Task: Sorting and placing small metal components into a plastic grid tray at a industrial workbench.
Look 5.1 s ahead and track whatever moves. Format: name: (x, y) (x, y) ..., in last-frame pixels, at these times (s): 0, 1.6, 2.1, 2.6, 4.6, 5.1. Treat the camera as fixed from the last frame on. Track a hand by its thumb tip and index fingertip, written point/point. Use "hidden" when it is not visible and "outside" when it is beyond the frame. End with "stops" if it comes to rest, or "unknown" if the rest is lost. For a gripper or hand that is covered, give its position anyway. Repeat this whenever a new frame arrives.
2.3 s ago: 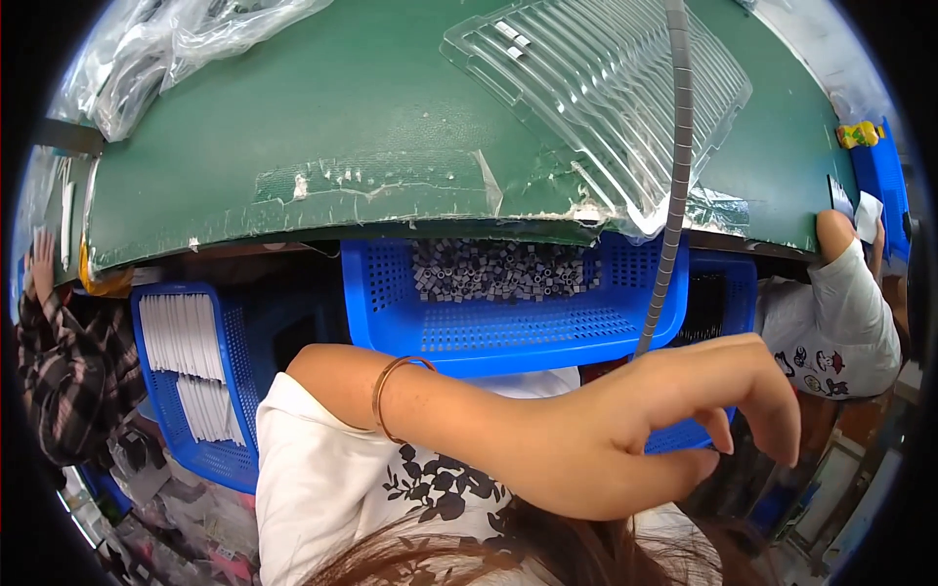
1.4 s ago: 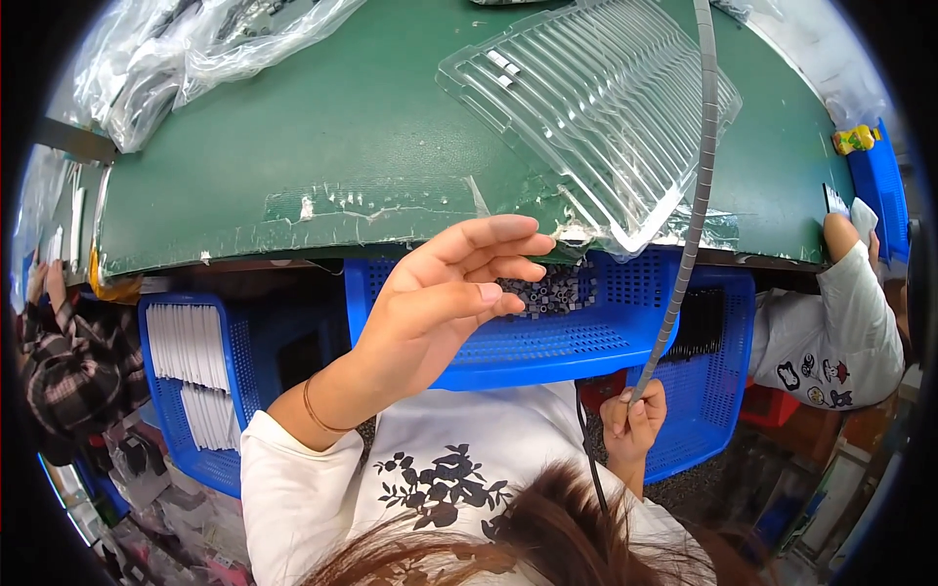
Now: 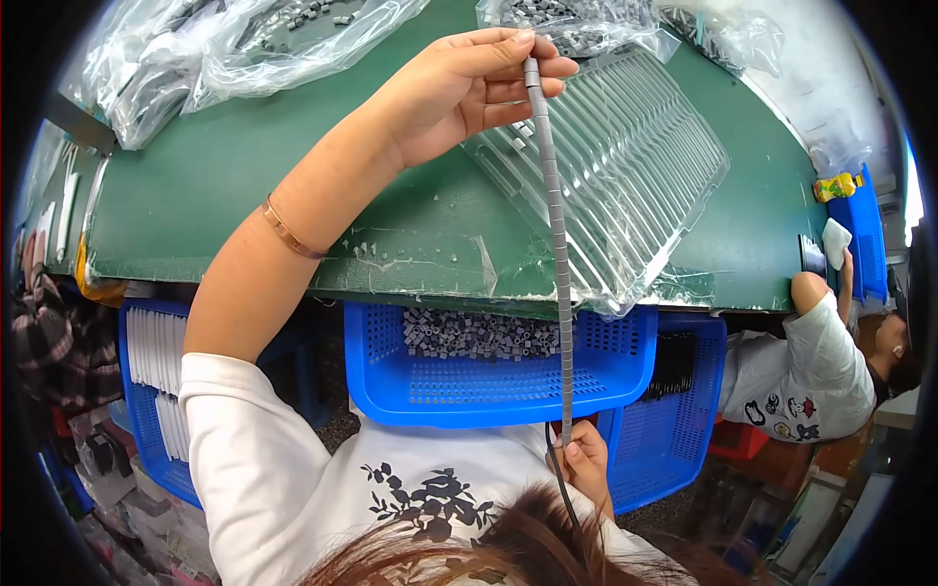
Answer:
long metal rod threaded with gray sleeves: (558, 242) hidden (528, 237) stops
right hand: (567, 450)/(558, 445) (674, 573)/outside (662, 561)/(629, 581) (676, 404)/(630, 331) (591, 444)/(628, 410) (576, 426)/(624, 393)

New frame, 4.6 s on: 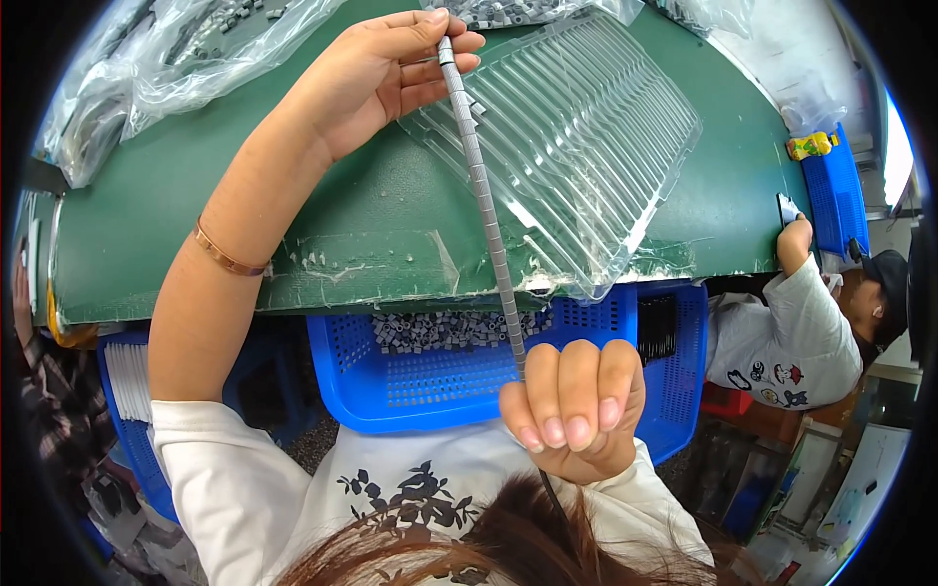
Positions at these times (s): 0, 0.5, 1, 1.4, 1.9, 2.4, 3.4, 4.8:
long metal rod threaded with gray sleeves: (490, 224) (490, 224) (490, 224) (491, 223) (489, 240) (479, 237) (491, 225) (559, 206)
right hand: (577, 455)/(615, 414) (560, 435)/(610, 397) (557, 436)/(602, 390) (560, 451)/(605, 402) (693, 557)/(741, 510) outside unknown

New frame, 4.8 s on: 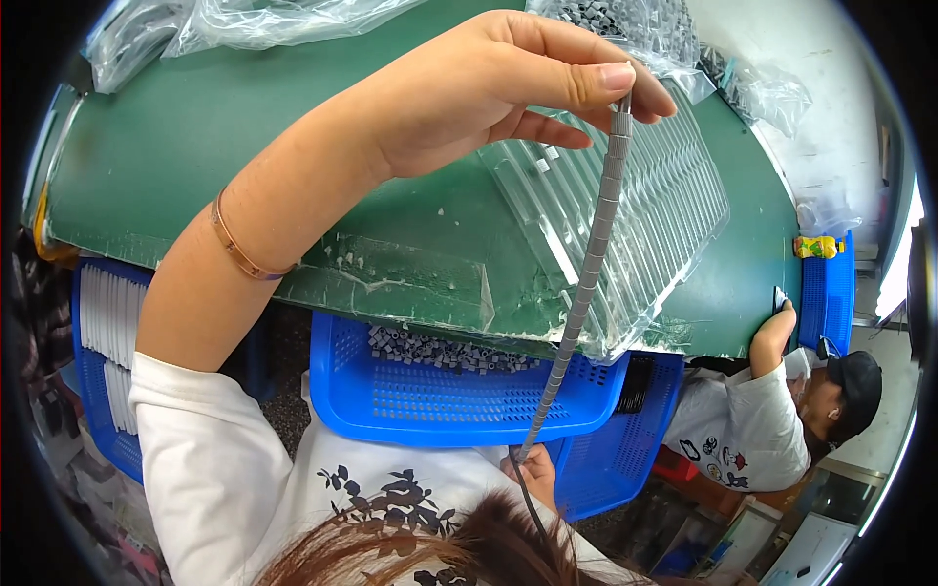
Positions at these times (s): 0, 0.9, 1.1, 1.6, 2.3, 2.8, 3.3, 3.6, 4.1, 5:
long metal rod threaded with gray sleeves: (592, 264) (595, 277) (602, 269) (599, 271) (587, 273) (577, 262) (579, 264) (573, 264) (569, 265) (566, 267)
left hand: (647, 78)/(663, 106) (650, 179)/(660, 159) (631, 235)/(659, 162) (634, 139)/(652, 132) (629, 108)/(634, 117) (624, 73)/(629, 93) (623, 79)/(631, 89) (620, 77)/(621, 87) (616, 79)/(615, 92) (610, 86)/(606, 100)

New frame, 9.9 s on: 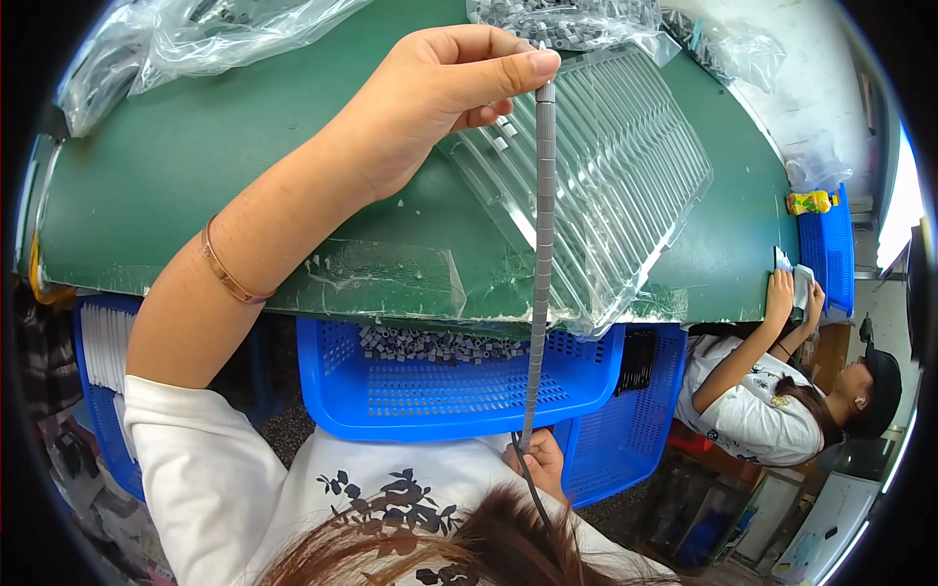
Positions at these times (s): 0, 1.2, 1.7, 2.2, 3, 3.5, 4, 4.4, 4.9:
long metal rod threaded with gray sleeves: (544, 253) (539, 253) (537, 252) (538, 254) (537, 257) (527, 254) (529, 254) (511, 251) (515, 261)

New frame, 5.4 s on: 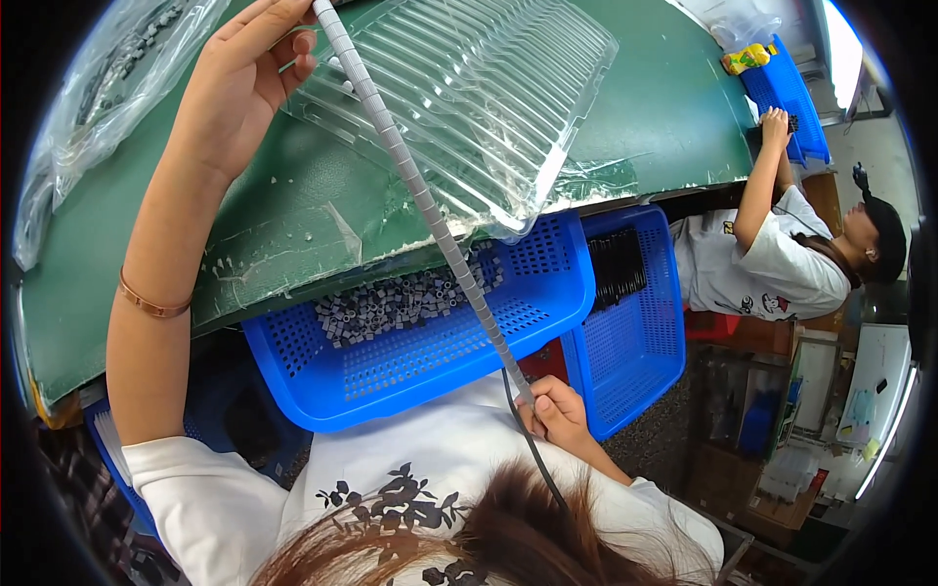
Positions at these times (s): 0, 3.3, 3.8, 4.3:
long metal rod threaded with gray sleeves: (425, 202) (454, 184) (454, 182) (443, 168)
right hand: (536, 403)/(520, 399) (520, 419)/(520, 409) (523, 411)/(515, 414) (531, 414)/(518, 414)

